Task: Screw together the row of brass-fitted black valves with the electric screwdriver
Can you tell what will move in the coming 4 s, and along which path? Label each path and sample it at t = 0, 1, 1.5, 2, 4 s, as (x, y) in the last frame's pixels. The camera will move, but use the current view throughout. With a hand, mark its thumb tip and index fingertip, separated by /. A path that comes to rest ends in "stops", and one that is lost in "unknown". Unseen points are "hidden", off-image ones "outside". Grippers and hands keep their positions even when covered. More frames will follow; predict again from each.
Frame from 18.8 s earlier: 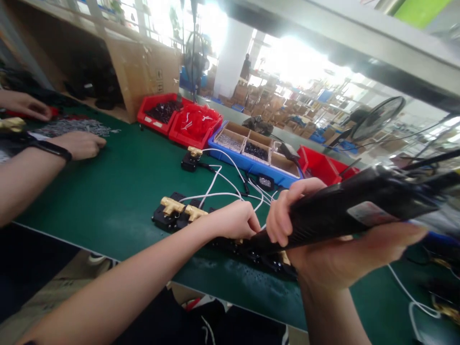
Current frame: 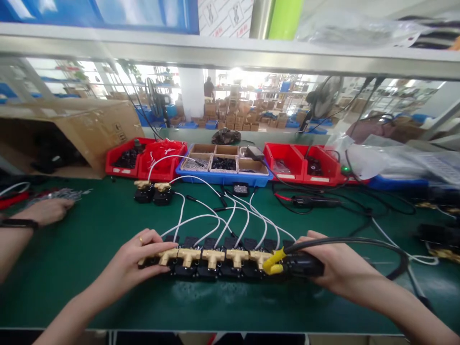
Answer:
black electric screwdriver: (302, 264) (336, 251) hidden hidden (101, 241)
row of brass-fitted black valves: (224, 262) (256, 257) (270, 253) stops
brass-fitted black valve with white cable: (162, 194) (162, 194) (162, 194) (161, 200) (156, 264)
left hand: (166, 263)/(176, 247) (215, 257)/(217, 242) (189, 221)/(190, 209) (170, 199)/(177, 192) (170, 250)/(179, 242)
right hand: (309, 267)/(291, 260) (336, 252)/(324, 247) unknown

